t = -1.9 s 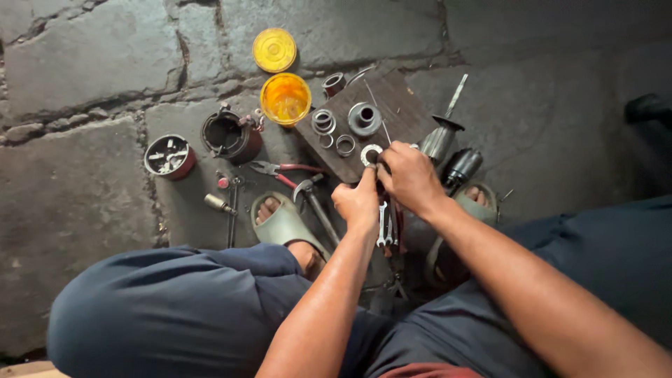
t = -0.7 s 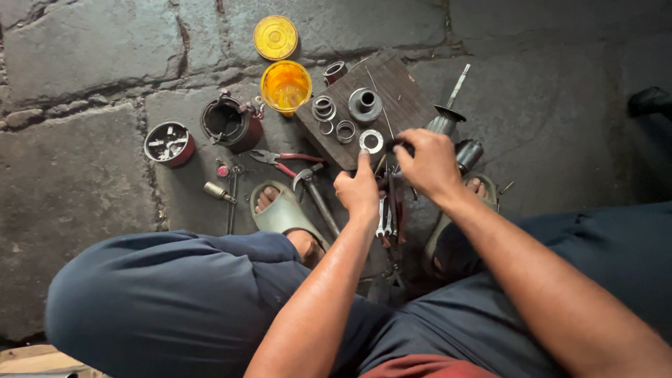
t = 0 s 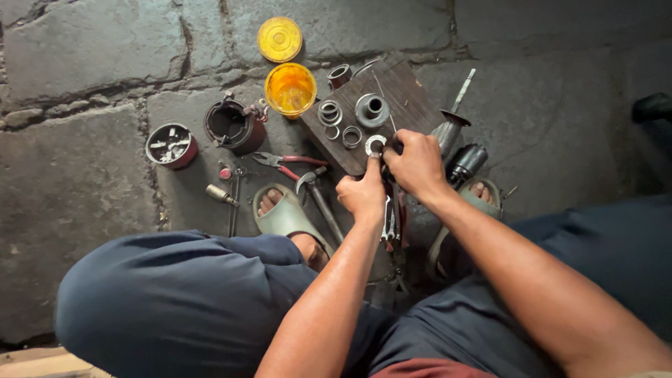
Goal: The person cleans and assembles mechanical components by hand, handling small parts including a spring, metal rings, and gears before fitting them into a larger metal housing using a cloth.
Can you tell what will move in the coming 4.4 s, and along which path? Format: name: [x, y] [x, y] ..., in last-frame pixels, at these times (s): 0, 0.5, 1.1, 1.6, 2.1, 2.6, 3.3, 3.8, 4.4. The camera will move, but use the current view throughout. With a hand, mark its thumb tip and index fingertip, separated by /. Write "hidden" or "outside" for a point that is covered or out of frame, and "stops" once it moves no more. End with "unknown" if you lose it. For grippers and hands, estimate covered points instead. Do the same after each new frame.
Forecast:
flat silver washer: [376, 146] [376, 146] [376, 146] [376, 146] [384, 157] [402, 154] [378, 136] [390, 129] [390, 129]
black cleaning cloth: [395, 147] [388, 144] [379, 140] [421, 165] [437, 116] [422, 106] [438, 104] [492, 90] [471, 109]
metal coil spring: [352, 136] [352, 136] [352, 136] [352, 136] [352, 136] [352, 136] [352, 136] [352, 108] [403, 66]
left hand: [375, 150]/[367, 180] [375, 153]/[369, 175] [374, 152]/[367, 180] [370, 151]/[372, 174] [376, 159]/[383, 163] [396, 161]/[397, 160] [369, 142]/[346, 146] [354, 111]/[347, 104] [379, 96]/[375, 71]
right hand: [387, 149]/[392, 143] [378, 146]/[378, 137] [371, 140]/[376, 133] [415, 131]/[417, 128] [448, 70]/[445, 65] [419, 90]/[426, 74] [444, 70]/[447, 44] [503, 48]/[501, 26] [450, 79]/[444, 51]

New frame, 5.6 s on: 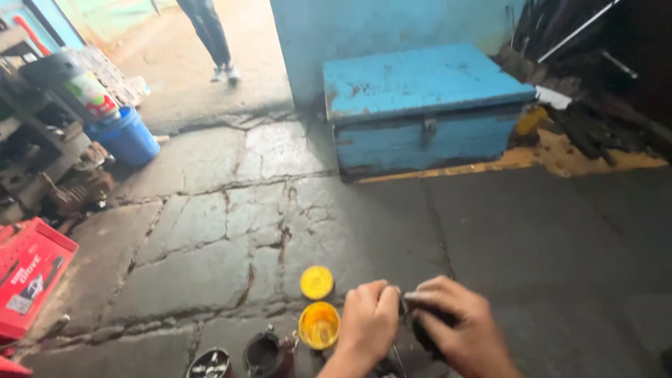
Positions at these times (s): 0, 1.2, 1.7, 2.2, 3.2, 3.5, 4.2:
black cleaning cloth: [428, 328] [436, 346] [418, 329] [404, 320] [412, 330] outside outside
metal coil spring: [402, 306] [389, 295] [398, 309] [397, 310] [399, 319] [396, 325] [397, 330]
left hand: [389, 286]/[388, 303] [375, 281]/[377, 294] [382, 284]/[387, 299] [382, 288]/[383, 305] [382, 293]/[382, 306] [388, 299]/[375, 315] [382, 301]/[378, 312]
right hand: [418, 315]/[411, 300] [423, 306]/[415, 303] [410, 314]/[409, 300] [400, 317]/[402, 294] [406, 326]/[406, 306] [394, 329]/[389, 341] [391, 334]/[381, 351]

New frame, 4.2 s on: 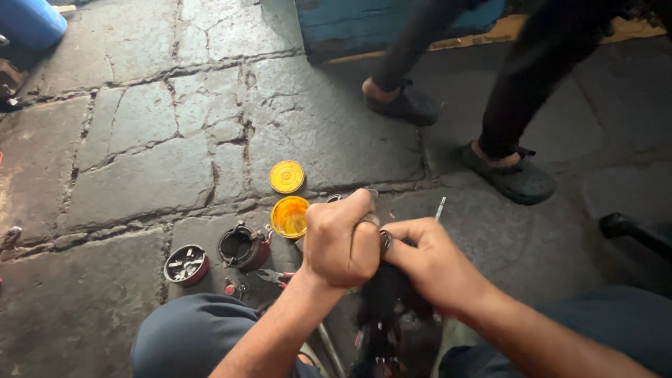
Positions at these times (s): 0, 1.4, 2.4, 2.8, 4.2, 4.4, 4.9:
black cleaning cloth: [392, 301] [406, 283] [413, 204] [416, 301] [453, 275] [457, 271] [452, 279]
metal coil spring: [383, 240] [382, 242] [386, 245] [388, 249] [393, 244] [397, 245] [368, 235]
left hand: [367, 211]/[363, 223] [368, 207]/[361, 220] [373, 231]/[365, 240] [371, 209]/[364, 230] [413, 286]/[360, 181] [420, 295]/[359, 189] [324, 187]/[368, 157]
right hand: [376, 244]/[365, 261] [376, 240]/[372, 240] [395, 246]/[392, 233] [387, 252]/[380, 270] [427, 224]/[428, 249] [433, 225]/[430, 248] [431, 228]/[429, 251]

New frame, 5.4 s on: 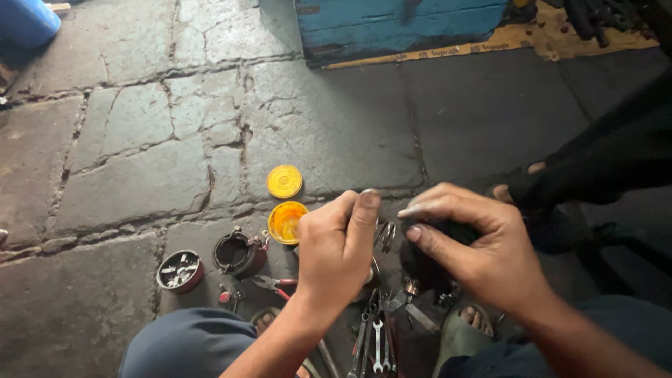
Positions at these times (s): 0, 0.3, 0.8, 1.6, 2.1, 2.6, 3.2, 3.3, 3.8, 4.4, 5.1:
black cleaning cloth: [436, 252] [419, 265] [402, 276] [399, 270] [398, 299] [400, 232] [415, 287] [422, 276] [419, 286] [422, 264] [425, 254]
metal coil spring: [382, 235] [386, 238] [379, 245] [388, 241] [390, 252] [388, 257] [399, 264] [391, 262] [381, 256] [388, 254] [382, 238]
left hand: [373, 195]/[363, 227] [365, 193]/[363, 225] [363, 200]/[365, 228] [372, 205]/[371, 230] [375, 214]/[368, 237] [379, 209]/[368, 245] [383, 230]/[371, 249] [378, 224]/[369, 250] [368, 220]/[363, 245] [379, 218]/[372, 245] [363, 201]/[363, 229]
right hand: [412, 234]/[404, 216] [408, 234]/[401, 214] [389, 243]/[386, 233] [393, 238]/[401, 233] [386, 250]/[395, 243] [398, 249]/[400, 248] [393, 260]/[403, 253] [397, 266]/[410, 254] [407, 252]/[409, 238] [402, 253]/[402, 236] [410, 234]/[408, 216]

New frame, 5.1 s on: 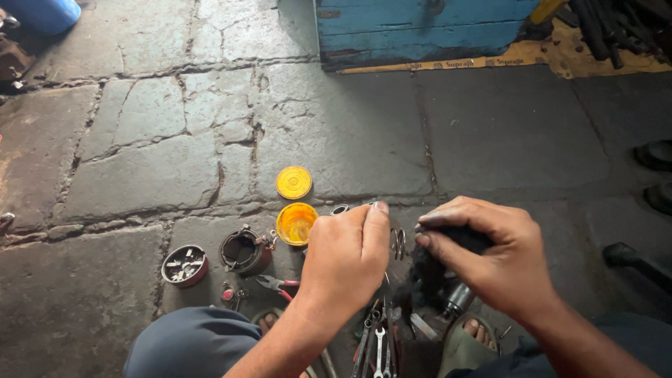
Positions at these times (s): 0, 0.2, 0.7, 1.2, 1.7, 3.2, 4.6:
black cleaning cloth: [441, 262] [437, 272] [454, 254] [456, 242] [438, 248] [432, 282] [462, 256]
metal coil spring: [397, 244] [395, 223] [416, 228] [405, 212] [397, 207] [410, 256] [438, 268]
left hand: [379, 204]/[377, 233] [379, 194]/[377, 234] [399, 218]/[411, 187] [391, 208]/[408, 218] [378, 194]/[397, 213] [416, 276]/[407, 234] [421, 249]/[395, 257]
right hand: [425, 240]/[424, 223] [427, 238]/[426, 223] [440, 230]/[441, 212] [442, 224]/[445, 210] [427, 217]/[426, 202] [422, 251]/[418, 235] [429, 258]/[446, 234]

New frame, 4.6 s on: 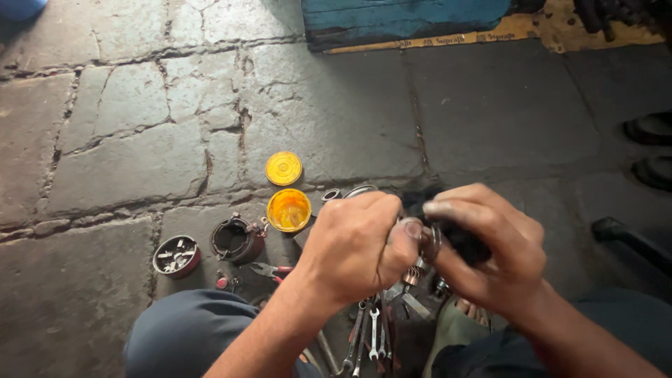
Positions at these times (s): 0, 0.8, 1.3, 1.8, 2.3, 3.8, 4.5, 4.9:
black cleaning cloth: [452, 229] [464, 257] [407, 300] [415, 258] [433, 291] [394, 281] [404, 299] [413, 300]
metal coil spring: [428, 242] [424, 264] [416, 256] [408, 252] [413, 258] [401, 248] [405, 255] [408, 256]
left hand: [411, 224]/[385, 233] [409, 245]/[376, 250] [409, 243]/[378, 239] [397, 223]/[372, 244] [397, 230]/[377, 249] [390, 225]/[380, 238] [389, 225]/[383, 248] [390, 226]/[378, 247]
right hand: [419, 232]/[436, 206] [429, 264]/[424, 234] [402, 256]/[397, 267] [408, 252]/[416, 237] [419, 258]/[416, 233] [413, 240]/[409, 225] [398, 255]/[391, 247] [396, 255]/[383, 265]

